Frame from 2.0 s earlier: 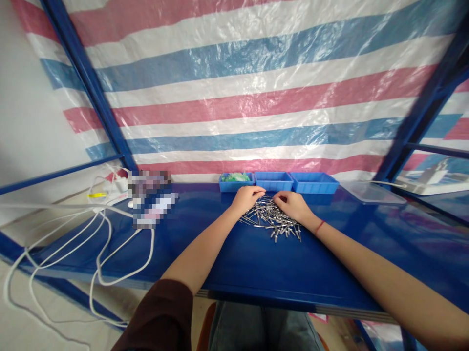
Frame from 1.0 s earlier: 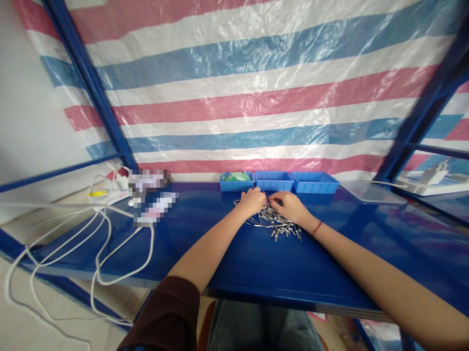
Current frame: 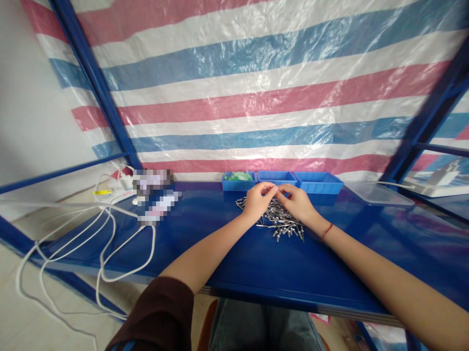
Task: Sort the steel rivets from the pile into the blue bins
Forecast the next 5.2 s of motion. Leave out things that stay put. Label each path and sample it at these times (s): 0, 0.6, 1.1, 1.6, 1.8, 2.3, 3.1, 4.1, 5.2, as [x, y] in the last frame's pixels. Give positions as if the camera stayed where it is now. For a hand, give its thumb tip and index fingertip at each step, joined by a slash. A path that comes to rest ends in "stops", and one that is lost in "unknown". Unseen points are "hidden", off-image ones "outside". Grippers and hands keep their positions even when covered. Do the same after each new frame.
steel rivet: [278, 188] [277, 184] [274, 189] [272, 172] hidden hidden hidden hidden hidden
left hand: [276, 188]/[276, 189] [274, 187]/[276, 185] [269, 190]/[271, 191] [258, 194]/[262, 196] [252, 195]/[259, 194] [250, 196]/[257, 197] [262, 190]/[263, 186] [265, 189]/[268, 189] [252, 197]/[254, 196]
right hand: [275, 191]/[270, 193] [277, 186]/[277, 184] [277, 187]/[275, 187] [274, 174]/[272, 172] [274, 178]/[272, 176] [270, 196]/[268, 197] [273, 186]/[272, 189] [268, 187]/[269, 189] [294, 192]/[290, 193]

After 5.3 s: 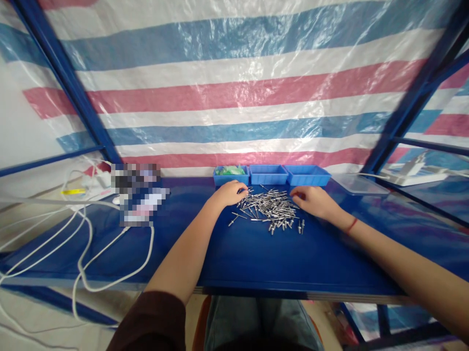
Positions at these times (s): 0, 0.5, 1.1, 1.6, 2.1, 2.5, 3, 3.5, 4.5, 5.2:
steel rivet: hidden hidden hidden [265, 186] [267, 185] [266, 182] [268, 179] [270, 177] hidden hidden
left hand: [246, 192]/[248, 191] [250, 195]/[251, 194] [271, 198]/[268, 191] [266, 189]/[265, 192] [267, 189]/[267, 191] [268, 189]/[268, 189] [267, 183]/[267, 180] [266, 179]/[266, 180] [242, 191]/[246, 192] [244, 196]/[247, 198]
right hand: [292, 195]/[287, 196] [284, 201]/[283, 202] [274, 193]/[271, 190] [267, 185]/[266, 186] [268, 183]/[267, 184] [269, 183]/[265, 183] [275, 183]/[267, 181] [274, 177]/[269, 180] [255, 194]/[251, 197] [251, 198]/[248, 199]

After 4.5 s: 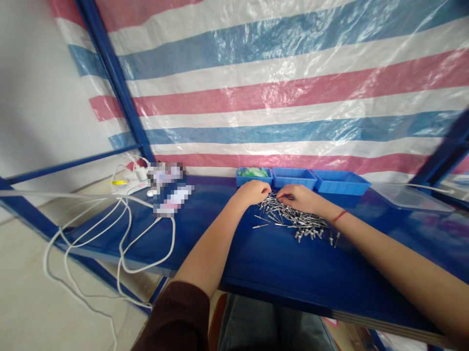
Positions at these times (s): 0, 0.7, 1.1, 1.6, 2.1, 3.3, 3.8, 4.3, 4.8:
steel rivet: hidden hidden hidden hidden [275, 198] [279, 187] [284, 186] [282, 185] [301, 169]
left hand: [267, 193]/[271, 194] [269, 198]/[271, 200] [270, 202]/[272, 199] [270, 201]/[272, 204] [271, 203]/[274, 203] [277, 187]/[278, 188] [285, 190]/[284, 192] [286, 191]/[282, 189] [281, 180]/[279, 179]
right hand: [281, 197]/[277, 200] [276, 201]/[272, 202] [277, 202]/[272, 202] [278, 202]/[274, 203] [280, 200]/[276, 202] [284, 193]/[279, 192] [286, 184]/[285, 187] [288, 186]/[282, 186] [302, 171]/[298, 178]

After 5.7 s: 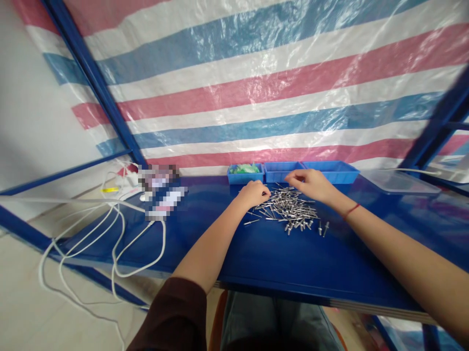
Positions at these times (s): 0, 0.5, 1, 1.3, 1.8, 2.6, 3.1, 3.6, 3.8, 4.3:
steel rivet: hidden [273, 186] [278, 179] [280, 180] [278, 179] [287, 164] hidden hidden hidden hidden
left hand: [268, 196]/[270, 198] [270, 186]/[272, 188] [280, 181]/[279, 182] [283, 185]/[283, 187] [280, 182]/[277, 181] [265, 178]/[267, 180] [272, 196]/[278, 197] [274, 198]/[275, 198] [275, 196]/[277, 196] [279, 200]/[282, 199]
right hand: [287, 179]/[286, 185] [278, 187]/[276, 187] [279, 178]/[279, 181] [280, 177]/[280, 182] [282, 181]/[277, 182] [289, 163]/[289, 165] [296, 188]/[285, 190] [290, 199]/[281, 202] stops

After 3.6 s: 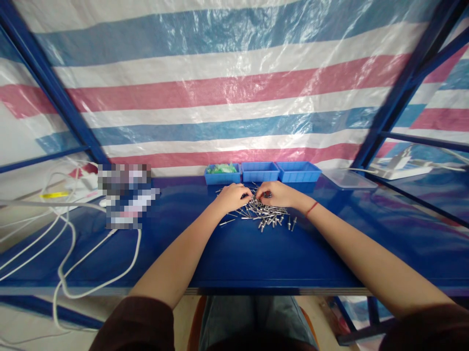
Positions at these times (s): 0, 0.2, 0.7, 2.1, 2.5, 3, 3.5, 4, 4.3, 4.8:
steel rivet: hidden hidden hidden [251, 179] [253, 174] [266, 164] hidden hidden hidden hidden
left hand: [250, 197]/[251, 197] [250, 196]/[252, 195] [254, 199]/[257, 198] [255, 183]/[256, 184] [252, 178]/[251, 178] [241, 178]/[239, 182] [264, 201]/[267, 202] [266, 200]/[264, 203] [263, 201]/[261, 203] [258, 197]/[258, 200]
right hand: [264, 198]/[256, 201] [264, 198]/[257, 202] [262, 199]/[257, 204] [255, 181]/[250, 182] [258, 175]/[253, 177] [265, 163]/[264, 167] [271, 180]/[269, 183] [268, 185]/[265, 188] stops

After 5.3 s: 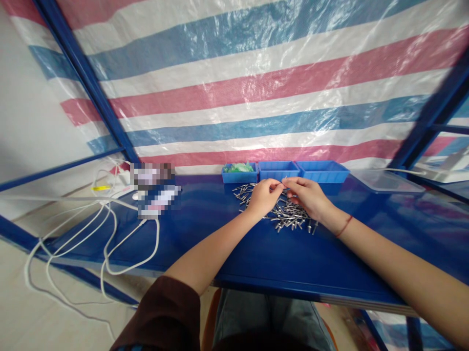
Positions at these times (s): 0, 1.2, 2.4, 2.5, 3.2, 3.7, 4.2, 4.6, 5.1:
left hand: [282, 185]/[282, 187] [278, 182]/[275, 185] [247, 183]/[253, 183] [247, 184]/[253, 184] [285, 215]/[286, 210] [286, 212]/[293, 206] [286, 215]/[288, 209] [288, 215]/[284, 208] [288, 216]/[284, 207]
right hand: [281, 180]/[283, 184] [282, 190]/[283, 199] [287, 221]/[277, 203] [288, 221]/[279, 206] [306, 208]/[297, 204] [300, 200]/[294, 204] [291, 201]/[288, 205] [289, 202]/[289, 204] [293, 201]/[288, 205]

